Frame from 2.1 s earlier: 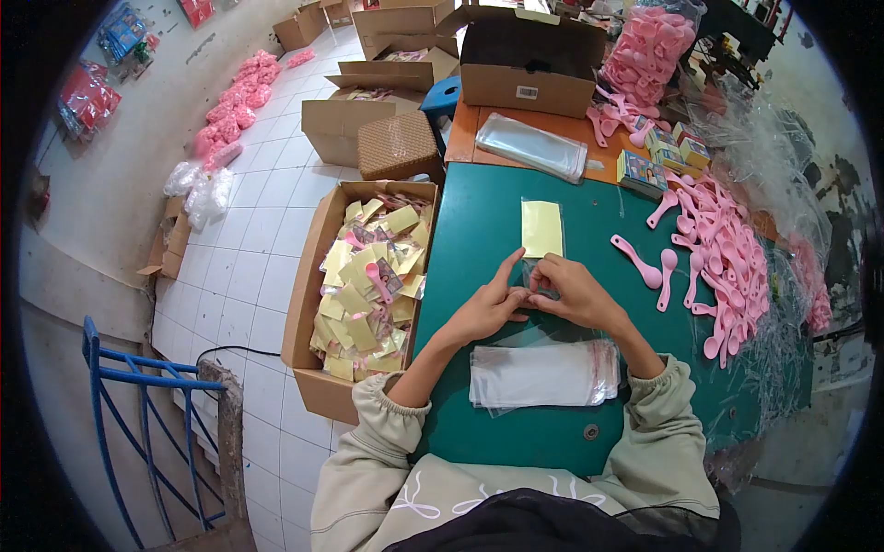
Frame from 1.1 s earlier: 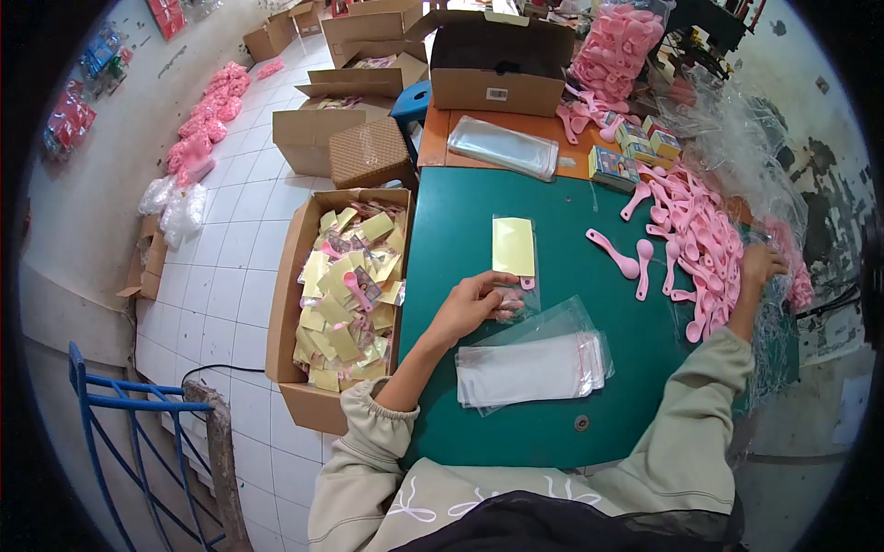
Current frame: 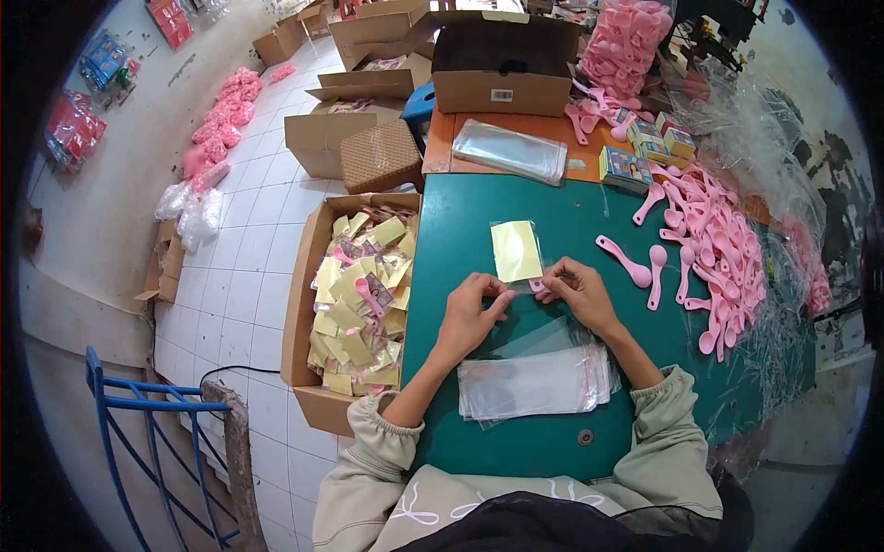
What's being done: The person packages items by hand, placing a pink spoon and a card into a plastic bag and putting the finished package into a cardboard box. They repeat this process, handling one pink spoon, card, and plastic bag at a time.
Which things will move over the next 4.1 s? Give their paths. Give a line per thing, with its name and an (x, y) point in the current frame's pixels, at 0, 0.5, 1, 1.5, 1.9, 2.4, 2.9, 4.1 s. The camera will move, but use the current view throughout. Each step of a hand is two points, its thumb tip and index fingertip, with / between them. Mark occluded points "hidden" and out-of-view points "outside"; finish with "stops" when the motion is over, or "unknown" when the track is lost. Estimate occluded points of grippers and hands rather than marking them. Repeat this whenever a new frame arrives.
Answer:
clear packet with yellow card and pink spoon: (517, 257) (516, 259) (481, 260) hidden hidden hidden hidden hidden
pink plastic spoon: (626, 261) (626, 261) (626, 261) (614, 264) (597, 288) (586, 268) (553, 293) (502, 319)
clear plastic bag: (536, 353) (536, 353) (536, 353) (536, 353) (539, 342) (534, 326) (540, 311) (520, 296)
left hand: (510, 294)/(503, 291) (507, 285)/(494, 282) (461, 286)/(457, 259) (440, 312)/(428, 289) (549, 337)/(537, 322) (538, 306)/(534, 292) (532, 293)/(543, 302) (509, 274)/(527, 279)
right hand: (544, 280)/(546, 282) (543, 273)/(553, 272) (566, 263)/(566, 243) (607, 245)/(605, 229) (610, 260)/(611, 250) (613, 242)/(615, 230) (575, 274)/(585, 261) (629, 190)/(628, 175)

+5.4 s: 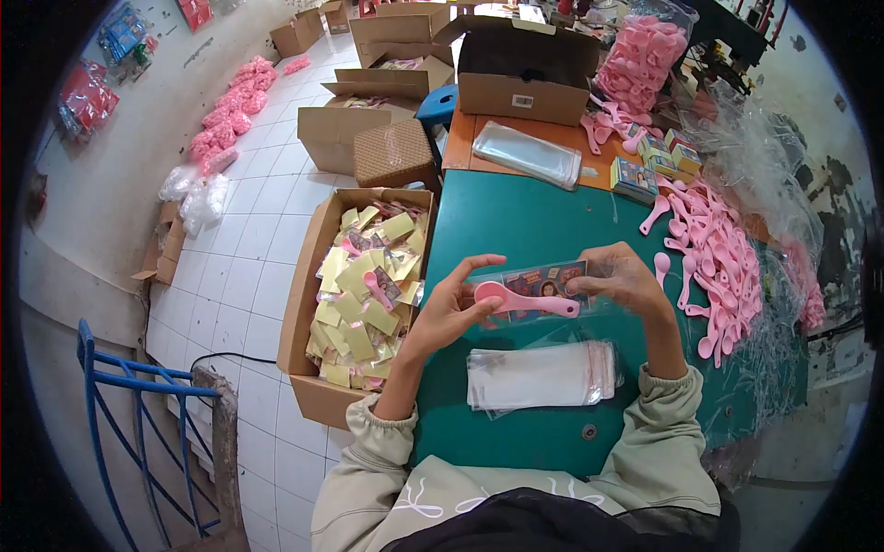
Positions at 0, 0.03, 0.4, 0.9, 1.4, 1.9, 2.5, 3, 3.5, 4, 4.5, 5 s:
pink plastic spoon: (526, 301) (530, 302) (538, 294) hidden hidden hidden (533, 299) (543, 296) (545, 298) (544, 297) (526, 303) hidden
clear plastic bag: (539, 293) (541, 293) (546, 285) (518, 270) (517, 269) (516, 270) (519, 280) (526, 275) (529, 270) (526, 270) (513, 278) hidden
picture card with yellow back: (541, 288) (542, 290) (538, 280) (518, 258) (517, 260) (516, 262) (517, 268) (525, 267) (527, 267) (524, 267) (511, 273) hidden
left hand: (500, 302)/(499, 259) (500, 302)/(500, 260) (494, 289)/(486, 250) (497, 301)/(492, 274) (489, 300)/(491, 278) (500, 305)/(493, 272) (511, 311)/(525, 303) (511, 316)/(514, 301) (521, 317)/(514, 309) (518, 304)/(506, 295) (489, 311)/(489, 278) (447, 301)/(438, 288)
right hand: (566, 289)/(589, 285) (565, 288)/(587, 284) (576, 276)/(576, 271) (533, 320)/(531, 300) (509, 333)/(514, 318) (509, 338)/(514, 328) (667, 270)/(675, 243) (552, 306)/(553, 300) (554, 293)/(554, 297) (554, 290)/(560, 288) (582, 279)/(584, 256) (657, 268)/(657, 256)

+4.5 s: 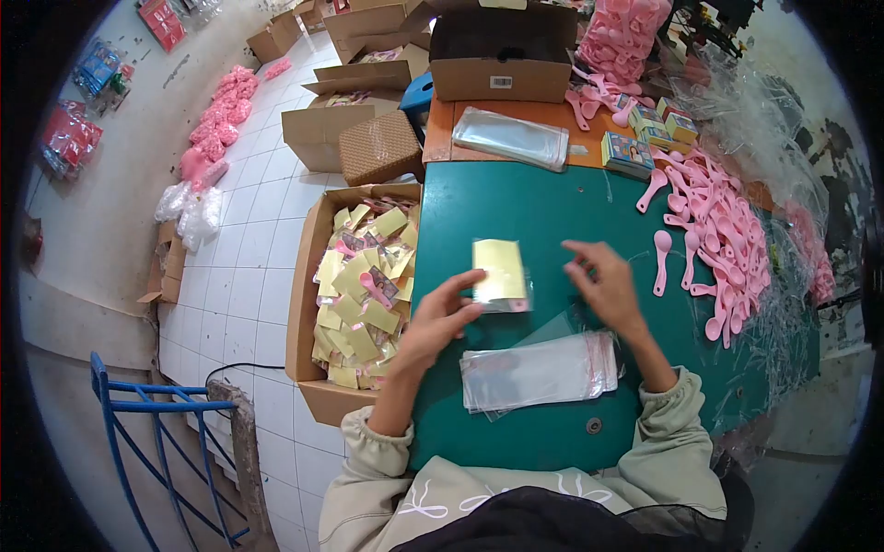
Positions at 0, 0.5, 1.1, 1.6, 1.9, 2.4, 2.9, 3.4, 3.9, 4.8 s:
pink plastic spoon: (662, 261) (650, 241) (607, 265) (569, 295) (561, 293) (500, 323) (492, 327) (498, 349) (510, 361) (550, 305)
clear plastic bag: (541, 348) (541, 348) (543, 320) (546, 316) (538, 305) (518, 285) (513, 291) (523, 324) (541, 343) (562, 297)
picture card with yellow back: hidden hidden hidden hidden hidden (625, 148) (611, 151) (580, 297) (563, 329) (549, 289)
left hand: (478, 311)/(477, 276) (432, 306)/(423, 293) (553, 313)/(549, 302) (550, 297)/(551, 280) (540, 289)/(557, 304) (506, 266)/(534, 274) (507, 272)/(532, 279) (526, 302)/(538, 319) (545, 324)/(552, 313) (502, 305)/(496, 260)
right hand: (575, 269)/(577, 243) (657, 249)/(656, 236) (632, 240)/(629, 226) (592, 264)/(605, 254) (594, 266)/(603, 257) (642, 146)/(651, 152) (645, 153)/(641, 142) (627, 281)/(618, 264) (590, 324)/(596, 307) (582, 287)/(585, 280)

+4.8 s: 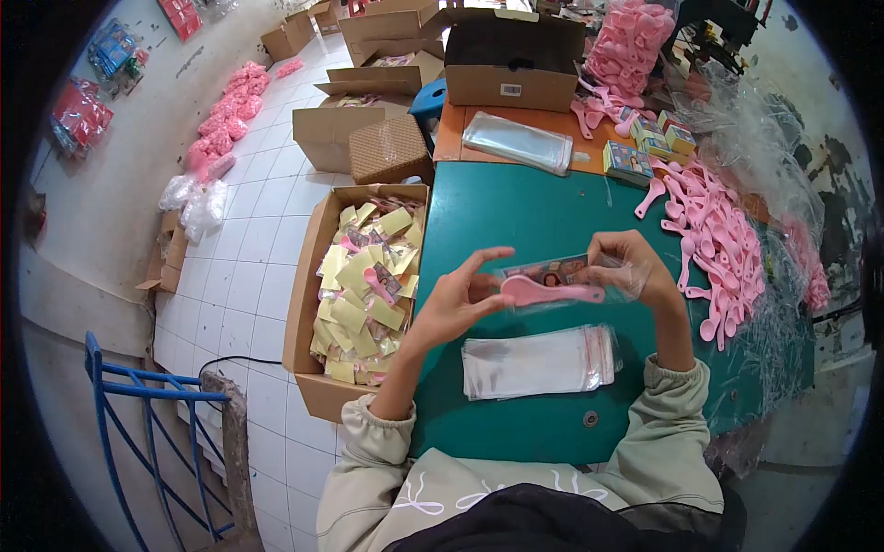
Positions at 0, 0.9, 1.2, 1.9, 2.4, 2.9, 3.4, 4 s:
pink plastic spoon: (551, 293) hidden hidden (536, 287) (534, 297) (533, 302) (532, 306) (529, 311)
clear plastic bag: (564, 283) (508, 269) (507, 270) (518, 276) (519, 278) (518, 282) stops
picture card with yellow back: (551, 279) (508, 260) (508, 260) (514, 262) (517, 265) (518, 273) (516, 274) (512, 277)
left hand: (506, 291)/(502, 250) (496, 314)/(477, 268) (495, 306)/(475, 269) (511, 307)/(493, 266) (510, 313)/(524, 305) (500, 324)/(500, 314) (500, 316)/(494, 312) (495, 314)/(495, 292)
right hand: (582, 276)/(585, 271) (516, 336)/(517, 321) (511, 332)/(514, 319) (570, 343)/(571, 332) (731, 282)/(732, 258) (539, 318)/(547, 304) (540, 304)/(541, 307) (544, 302)/(540, 290)

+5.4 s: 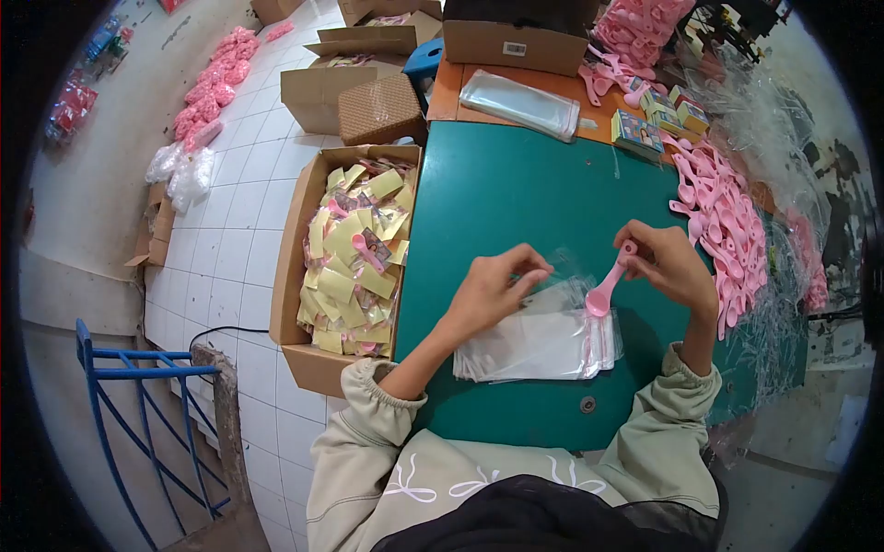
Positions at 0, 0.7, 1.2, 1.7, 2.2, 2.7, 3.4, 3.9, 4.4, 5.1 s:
pink plastic spoon: (610, 279) (588, 247) (575, 260) (522, 280) (507, 283) (522, 308) (525, 316) (543, 292) hidden hidden
clear plastic bag: (536, 297) (545, 283) (544, 291) (542, 246) (530, 250) (538, 289) (541, 301) (554, 283) (523, 238) (525, 247)
picture card with yellow back: hidden hidden hidden (651, 121) (644, 130) (589, 272) (541, 297) (547, 278) (522, 225) (525, 236)
left hand: (544, 275)/(540, 270) (544, 264)/(547, 259) (548, 260)/(555, 256) (527, 226)/(548, 241) (512, 231)/(533, 239) (533, 273)/(544, 272) (490, 323)/(491, 257) (504, 290)/(486, 222) (497, 296)/(490, 253) (510, 288)/(505, 250)
right hand: (626, 253)/(626, 244) (618, 221)/(627, 199) (597, 236)/(612, 214) (637, 164)/(600, 173) (663, 133)/(670, 128) (620, 274)/(624, 254) (581, 300)/(597, 290) (581, 283)/(597, 277) (532, 311)/(528, 288) (519, 327)/(523, 317)

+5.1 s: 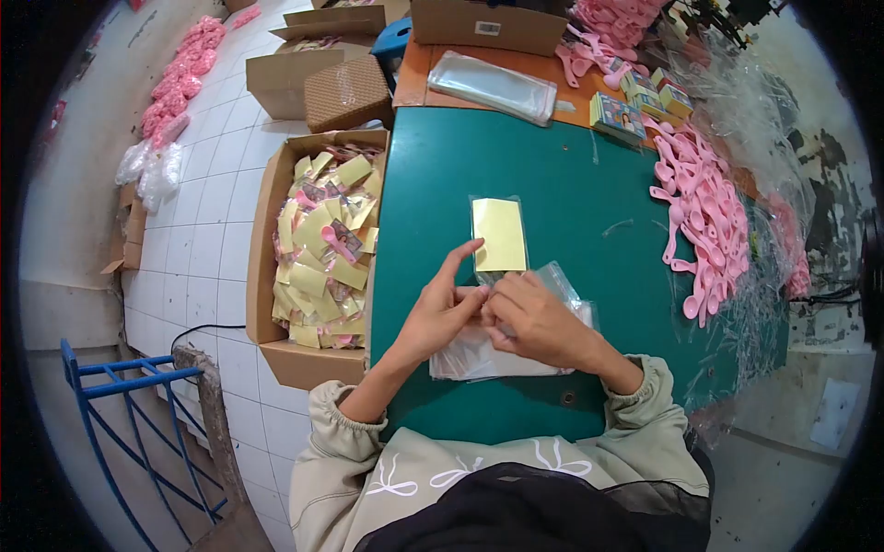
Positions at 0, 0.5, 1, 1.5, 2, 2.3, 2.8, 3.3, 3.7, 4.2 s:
pink plastic spoon: hidden (508, 276) (519, 294) (519, 303) (515, 305) (514, 305) hidden hidden hidden hidden
clear plastic bag: (499, 244) (492, 250) (497, 270) (497, 269) (496, 269) (494, 270) (313, 247) hidden hidden hidden
picture card with yellow back: (499, 235) (496, 236) (496, 256) (498, 260) (496, 259) (493, 262) (305, 243) hidden hidden hidden
left hand: (484, 288)/(478, 246) (476, 302)/(488, 283) (477, 327)/(489, 306) (481, 324)/(476, 315) (476, 310)/(466, 297) (476, 313)/(473, 283) (315, 280)/(299, 262) (375, 232)/(351, 214) (359, 172)/(336, 164) (374, 193)/(358, 166)
right hand: (495, 328)/(498, 319) (755, 213)/(757, 205) (531, 317)/(534, 297) (526, 311)/(531, 305) (524, 297)/(532, 292) (521, 303)/(519, 272) (612, 258)/(608, 246) (671, 279)/(671, 271) (653, 265)/(653, 258) (630, 249)/(630, 244)

